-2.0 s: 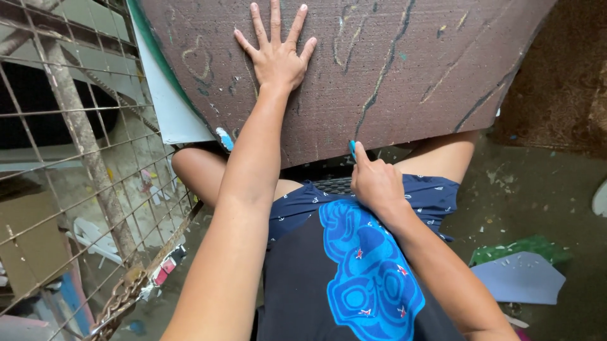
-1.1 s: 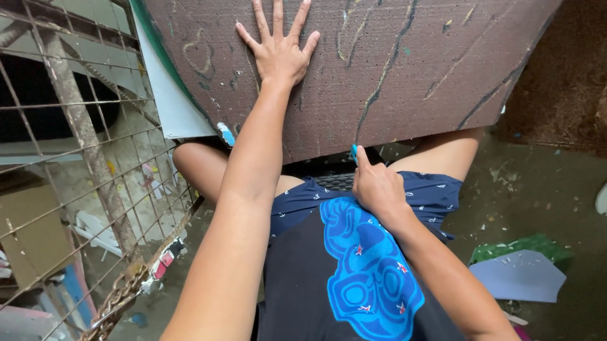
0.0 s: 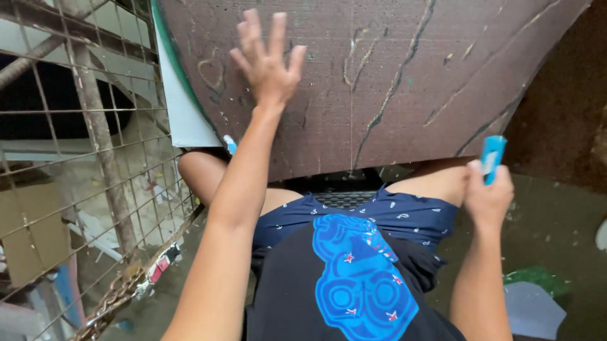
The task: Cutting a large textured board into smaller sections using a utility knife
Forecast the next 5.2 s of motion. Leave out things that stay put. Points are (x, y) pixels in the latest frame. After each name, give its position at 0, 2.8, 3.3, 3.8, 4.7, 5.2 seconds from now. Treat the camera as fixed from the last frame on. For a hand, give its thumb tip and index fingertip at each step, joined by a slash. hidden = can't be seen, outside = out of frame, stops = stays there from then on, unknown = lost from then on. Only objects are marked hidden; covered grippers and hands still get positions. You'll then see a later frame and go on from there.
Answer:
blue utility knife: (491, 159) hidden hidden hidden (430, 135) (427, 139)
large brown textured board: (455, 76) hidden hidden outside (69, 110) (73, 109)
narrow brown textured board: (270, 81) (270, 81) (270, 81) (270, 81) (337, 53) (334, 56)
left hand: (303, 46)/(279, 14) outside unknown

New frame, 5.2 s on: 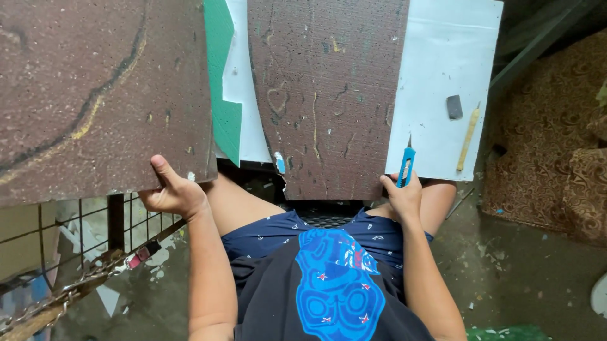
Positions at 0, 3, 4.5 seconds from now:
blue utility knife: (406, 167) hidden outside
large brown textured board: (100, 95) (152, 96) (152, 96)
narrow brown textured board: (327, 87) (403, 92) (387, 111)
left hand: (160, 158)/(147, 163) (299, 62)/(294, 90) (298, 107)/(287, 126)
right hand: (383, 177)/(395, 176) outside outside/(491, 2)

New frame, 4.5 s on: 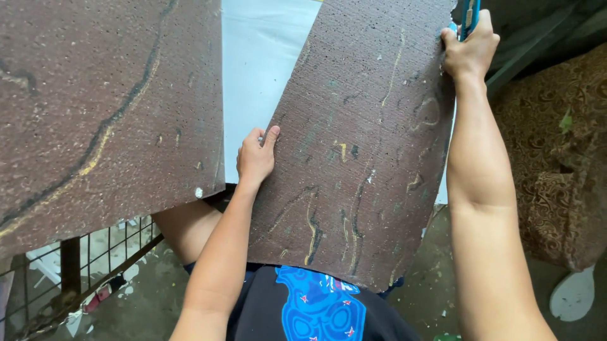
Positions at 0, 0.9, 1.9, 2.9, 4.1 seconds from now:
blue utility knife: (469, 17) (472, 87) (417, 156) (358, 179) (365, 200)
narrow brown textured board: (365, 133) (327, 114) (319, 88) (320, 120) (320, 120)
small dark sharpening stone: hidden (431, 134) (382, 158) (328, 188) (327, 181)
left hand: (276, 127)/(264, 145) (254, 114)/(248, 119) (241, 82)/(235, 74) (340, 186)/(336, 169) (325, 187)/(316, 188)
right hand: (444, 26)/(466, 31) (451, 98)/(460, 103) (390, 160)/(400, 164) (338, 191)/(348, 191) (363, 203)/(362, 200)

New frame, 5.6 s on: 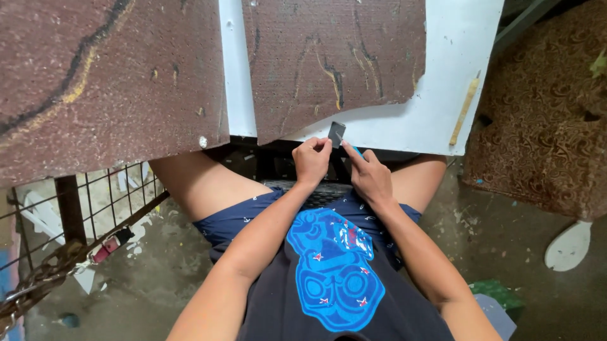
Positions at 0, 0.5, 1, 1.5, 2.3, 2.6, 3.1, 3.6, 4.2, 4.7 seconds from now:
blue utility knife: (358, 153) (356, 151) (364, 150) (371, 155) (367, 150) (368, 168) (362, 165) (362, 168) (358, 166) (365, 163)
left hand: (329, 140)/(328, 140) (329, 137)/(329, 138) (328, 139)/(325, 139) (327, 139)/(329, 133) (323, 140)/(330, 130) (323, 140)/(330, 129) (324, 140)/(328, 129) (324, 140)/(318, 138) stops
right hand: (354, 159)/(343, 143) (353, 155)/(343, 140) (358, 150)/(350, 131) (356, 152)/(349, 139) (357, 152)/(343, 141) (354, 158)/(346, 143) (347, 157)/(339, 142) stops

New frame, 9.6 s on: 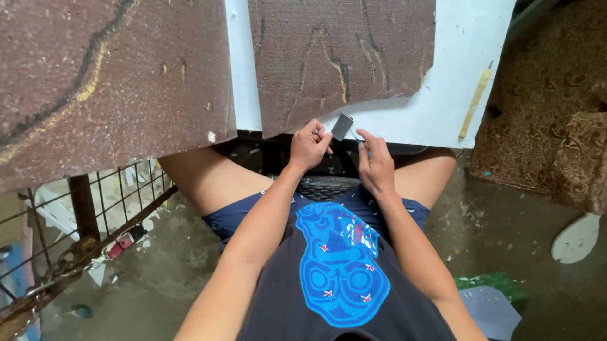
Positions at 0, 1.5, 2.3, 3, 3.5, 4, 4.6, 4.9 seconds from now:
blue utility knife: (370, 153) (359, 153) (364, 152) (382, 143) (413, 133) (487, 69) (449, 97) (449, 109)
narrow brown textured board: (342, 45) (342, 45) (342, 45) (342, 45) (342, 45) (343, 13) (355, 16) (361, 17)
small dark sharpening stone: (341, 127) (342, 125) (343, 129) (341, 127) (398, 114) (460, 78) hidden hidden
left hand: (331, 137)/(323, 140) (331, 137)/(323, 140) (330, 136)/(323, 140) (335, 141)/(333, 126) (349, 121)/(358, 104) (285, 70)/(261, 39) (278, 69)/(258, 49) (272, 71)/(254, 53)
right hand: (362, 147)/(357, 132) (346, 138)/(358, 147) (348, 132)/(359, 143) (374, 122)/(381, 126) (404, 105)/(414, 95) (473, 63)/(484, 54) (441, 70)/(458, 51) (445, 79)/(464, 62)

